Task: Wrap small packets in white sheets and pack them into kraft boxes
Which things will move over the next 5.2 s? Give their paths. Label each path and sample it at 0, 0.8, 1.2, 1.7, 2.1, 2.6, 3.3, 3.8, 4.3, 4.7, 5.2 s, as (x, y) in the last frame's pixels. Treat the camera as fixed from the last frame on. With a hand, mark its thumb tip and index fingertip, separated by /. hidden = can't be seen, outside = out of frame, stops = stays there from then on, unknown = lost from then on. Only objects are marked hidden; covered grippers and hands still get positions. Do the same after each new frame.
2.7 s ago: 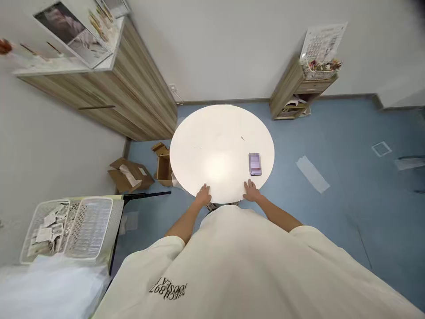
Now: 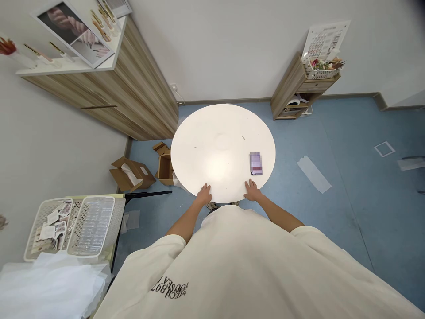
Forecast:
small clear plastic case: hidden hidden hidden hidden hidden hidden (89, 211) (96, 197) (160, 173) (203, 166) (208, 166)
left hand: (212, 196)/(210, 186) (213, 194)/(210, 186) (200, 195)/(196, 187) (150, 232)/(147, 221) (115, 251)/(111, 239) (90, 227)/(88, 217) (85, 224)/(84, 215) (98, 202)/(96, 193) (160, 180)/(157, 169) (199, 172)/(199, 165) (204, 173)/(203, 168)
right hand: (244, 196)/(245, 181) (239, 189)/(239, 180) (226, 185)/(223, 179) (166, 211)/(162, 205) (122, 227)/(123, 221) (90, 209)/(92, 204) (90, 206)/(91, 206) (97, 198)/(100, 194) (165, 172)/(166, 170) (209, 164)/(209, 163) (212, 168)/(211, 162)

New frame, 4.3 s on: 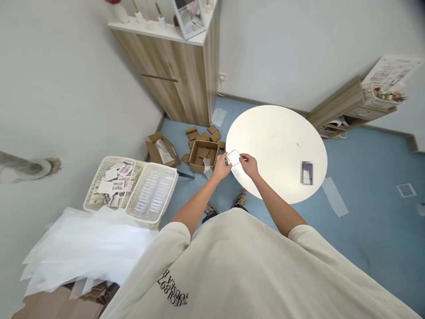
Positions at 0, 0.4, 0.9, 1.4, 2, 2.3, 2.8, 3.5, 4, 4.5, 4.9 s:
small clear plastic case: (233, 158) (266, 161) (265, 161) (267, 163) (265, 166) (265, 165) stops
left hand: (231, 165)/(228, 153) (259, 166)/(258, 160) (260, 168)/(257, 163) (259, 167)/(259, 159) (259, 172)/(261, 163) (261, 170)/(261, 163) (263, 169)/(263, 163) (263, 169)/(260, 160) (264, 170)/(259, 162) stops
right hand: (241, 158)/(239, 156) (272, 161)/(270, 160) (267, 166)/(265, 160) (272, 169)/(270, 162) (267, 173)/(264, 165) (266, 171)/(264, 166) (267, 169)/(264, 165) (268, 168)/(264, 164) (268, 168)/(264, 164) (268, 168)/(264, 165) (269, 162)/(267, 163)

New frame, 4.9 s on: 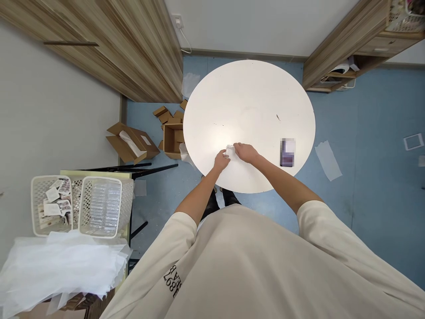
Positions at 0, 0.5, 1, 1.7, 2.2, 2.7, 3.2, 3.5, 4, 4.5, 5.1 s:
small card of press-on nails: hidden hidden hidden hidden hidden (56, 212) (54, 187) (123, 158) (231, 152) (234, 155) (235, 155)
left hand: (230, 160)/(226, 151) (229, 162)/(228, 156) (204, 161)/(203, 157) (98, 211)/(94, 205) (57, 220)/(53, 214) (63, 217)/(59, 212) (64, 197)/(58, 189) (125, 170)/(121, 159) (225, 160)/(226, 151) (230, 163)/(229, 155) (231, 163)/(231, 156)
right hand: (236, 150)/(235, 149) (240, 145)/(241, 136) (222, 149)/(217, 144) (105, 196)/(104, 196) (58, 209)/(58, 210) (57, 210)/(56, 209) (56, 186)/(61, 184) (130, 159)/(133, 156) (235, 153)/(236, 148) (240, 158)/(241, 157) (243, 155)/(243, 152)

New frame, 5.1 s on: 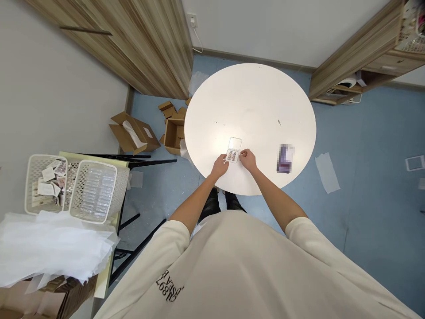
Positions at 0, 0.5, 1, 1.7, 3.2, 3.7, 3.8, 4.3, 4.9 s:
white foam wrapping sheet: hidden hidden hidden hidden hidden (21, 271) (21, 271) (16, 268) (93, 214)
left hand: (228, 163)/(228, 156) (227, 162)/(226, 154) (225, 162)/(223, 154) (226, 169)/(231, 159) (143, 215)/(139, 205) (77, 265)/(72, 255) (74, 268)/(69, 258) (57, 263)/(64, 255) (128, 213)/(136, 204)
right hand: (241, 156)/(241, 154) (241, 146)/(240, 137) (240, 156)/(236, 153) (235, 161)/(236, 149) (150, 203)/(147, 197) (92, 245)/(89, 241) (90, 245)/(87, 240) (60, 236)/(80, 225) (123, 198)/(124, 188)

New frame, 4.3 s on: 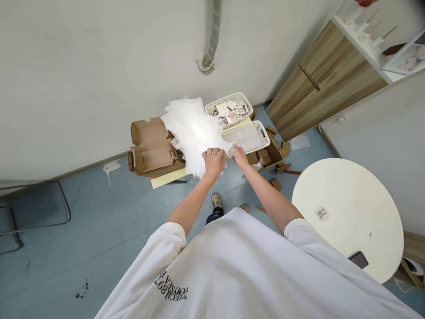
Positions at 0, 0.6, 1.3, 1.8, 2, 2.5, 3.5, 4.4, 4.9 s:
white foam wrapping sheet: (206, 133) (272, 159) (335, 194) (331, 190) (327, 189) (331, 186) (329, 197) stops
left hand: (223, 155)/(225, 154) (283, 178)/(285, 178) (330, 210)/(331, 209) (324, 204)/(326, 201) (321, 202)/(326, 198) (329, 197)/(329, 193) (318, 201)/(322, 201) (318, 209)/(323, 202) (326, 212)/(327, 205)
right hand: (234, 145)/(233, 147) (292, 171)/(292, 165) (350, 211)/(347, 207) (356, 207)/(354, 204) (354, 214)/(352, 211) (323, 219)/(324, 212) (326, 213)/(329, 212) (322, 225)/(322, 219) (331, 220)/(328, 218)

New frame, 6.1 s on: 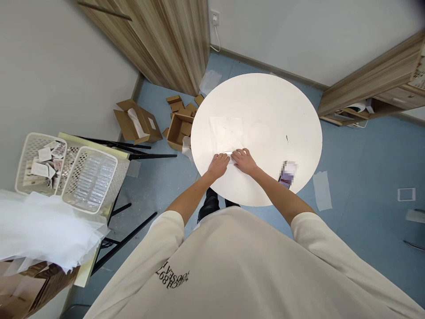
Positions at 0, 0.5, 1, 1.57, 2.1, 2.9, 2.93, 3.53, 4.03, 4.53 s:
white foam wrapping sheet: (226, 139) (230, 139) (230, 144) (229, 146) (228, 146) (223, 146) (223, 147) (224, 145) (228, 145) (228, 146)
left hand: (224, 164)/(229, 160) (225, 158)/(229, 153) (224, 157)/(226, 153) (229, 167)/(236, 160) (229, 168)/(236, 160) (215, 157)/(214, 147) (214, 157)/(212, 148) (220, 159)/(220, 159) (223, 167)/(229, 161) (218, 172)/(230, 160)
right hand: (236, 164)/(229, 158) (234, 158)/(230, 154) (233, 154)/(231, 153) (242, 157)/(247, 157) (240, 160)/(243, 159) (233, 160)/(229, 155) (233, 160)/(229, 155) (231, 161)/(227, 155) (233, 160)/(230, 152) (234, 165)/(228, 156)

